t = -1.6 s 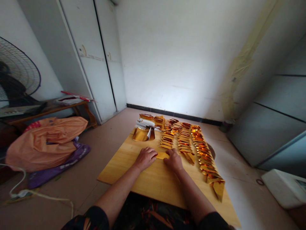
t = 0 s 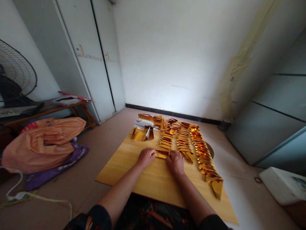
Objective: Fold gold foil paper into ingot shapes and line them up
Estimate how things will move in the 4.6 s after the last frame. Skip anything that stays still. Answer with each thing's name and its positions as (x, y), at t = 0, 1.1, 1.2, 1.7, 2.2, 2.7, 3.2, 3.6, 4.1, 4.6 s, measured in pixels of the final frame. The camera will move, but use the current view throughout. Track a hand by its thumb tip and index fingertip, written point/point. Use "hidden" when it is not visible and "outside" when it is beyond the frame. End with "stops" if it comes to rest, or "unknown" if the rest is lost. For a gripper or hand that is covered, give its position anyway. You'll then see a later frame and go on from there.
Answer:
left hand: (155, 153)/(156, 155) (155, 154)/(156, 154) (155, 154)/(156, 154) (156, 155)/(155, 155) (157, 157)/(155, 156) (152, 156)/(155, 155) (151, 157)/(155, 155) (154, 158)/(154, 160) stops
right hand: (169, 156)/(168, 159) (170, 157)/(169, 156) (168, 157)/(168, 155) (165, 156)/(165, 158) (164, 158)/(165, 158) (169, 158)/(166, 157) (169, 159)/(166, 157) (167, 161)/(166, 162) stops

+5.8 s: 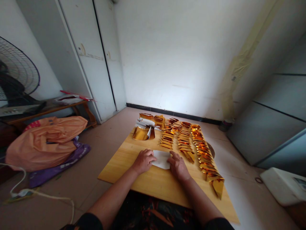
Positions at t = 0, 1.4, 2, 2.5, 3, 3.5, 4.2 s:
left hand: (150, 161)/(157, 161) (155, 161)/(159, 152) (157, 161)/(159, 160) (159, 169)/(160, 162) (155, 167)/(159, 162) (157, 168)/(159, 163) (157, 165)/(159, 164)
right hand: (172, 163)/(167, 163) (167, 156)/(164, 157) (167, 162)/(166, 163) (168, 172)/(165, 164) (165, 170)/(165, 167) (166, 165)/(165, 166) (167, 164)/(165, 163)

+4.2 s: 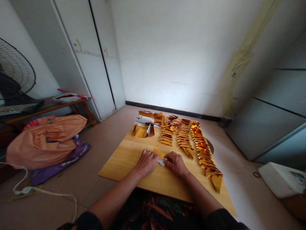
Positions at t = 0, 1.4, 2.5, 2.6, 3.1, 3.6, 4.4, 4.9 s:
right hand: (166, 161)/(164, 160) (166, 158)/(166, 161) (169, 160)/(165, 159) (169, 160)/(164, 158) (165, 164)/(162, 165) (164, 166)/(161, 165) (163, 166)/(162, 164) (163, 163)/(161, 163)

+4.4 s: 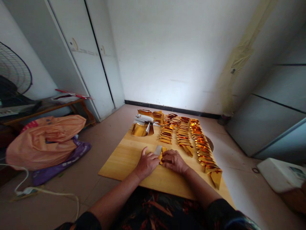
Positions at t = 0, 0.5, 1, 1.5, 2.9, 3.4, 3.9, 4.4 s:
left hand: (159, 161)/(159, 163) (159, 162)/(160, 163) (158, 160)/(158, 163) (155, 163)/(159, 164) (153, 166)/(159, 161) (153, 166)/(159, 162) (156, 166)/(159, 164) (158, 159)/(159, 161)
right hand: (163, 164)/(161, 162) (163, 161)/(161, 161) (163, 160)/(161, 160) (162, 161)/(161, 162) (162, 157)/(163, 160) (162, 157)/(163, 159) (164, 157)/(162, 157) (165, 156)/(162, 157)

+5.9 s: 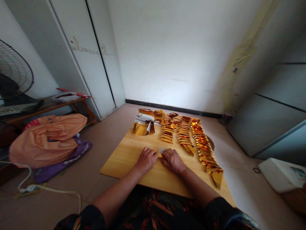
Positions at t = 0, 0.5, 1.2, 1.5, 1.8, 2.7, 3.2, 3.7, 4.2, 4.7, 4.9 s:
left hand: (157, 156)/(155, 159) (156, 159)/(157, 160) (156, 161)/(158, 161) (156, 161)/(158, 161) (156, 160)/(162, 158) (156, 160)/(160, 160) (156, 158)/(155, 159) stops
right hand: (163, 159)/(163, 158) (166, 158)/(165, 158) (165, 154)/(167, 156) (164, 155)/(166, 155) (164, 154)/(165, 155) (168, 155)/(164, 153) (163, 162)/(162, 163) (164, 162)/(161, 159) (161, 159)/(160, 161) stops

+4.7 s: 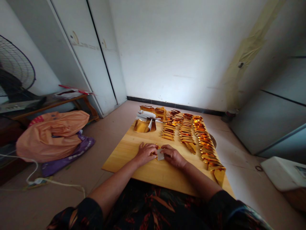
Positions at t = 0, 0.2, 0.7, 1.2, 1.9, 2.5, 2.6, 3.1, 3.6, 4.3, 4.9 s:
right hand: (164, 155)/(160, 154) (162, 156)/(158, 155) (161, 156)/(160, 156) (160, 155)/(160, 155) (160, 156)/(162, 152) (163, 152)/(162, 151) (161, 155)/(162, 151) (164, 157)/(162, 158) (162, 157)/(164, 160) (160, 156)/(161, 157) (161, 155)/(161, 157)

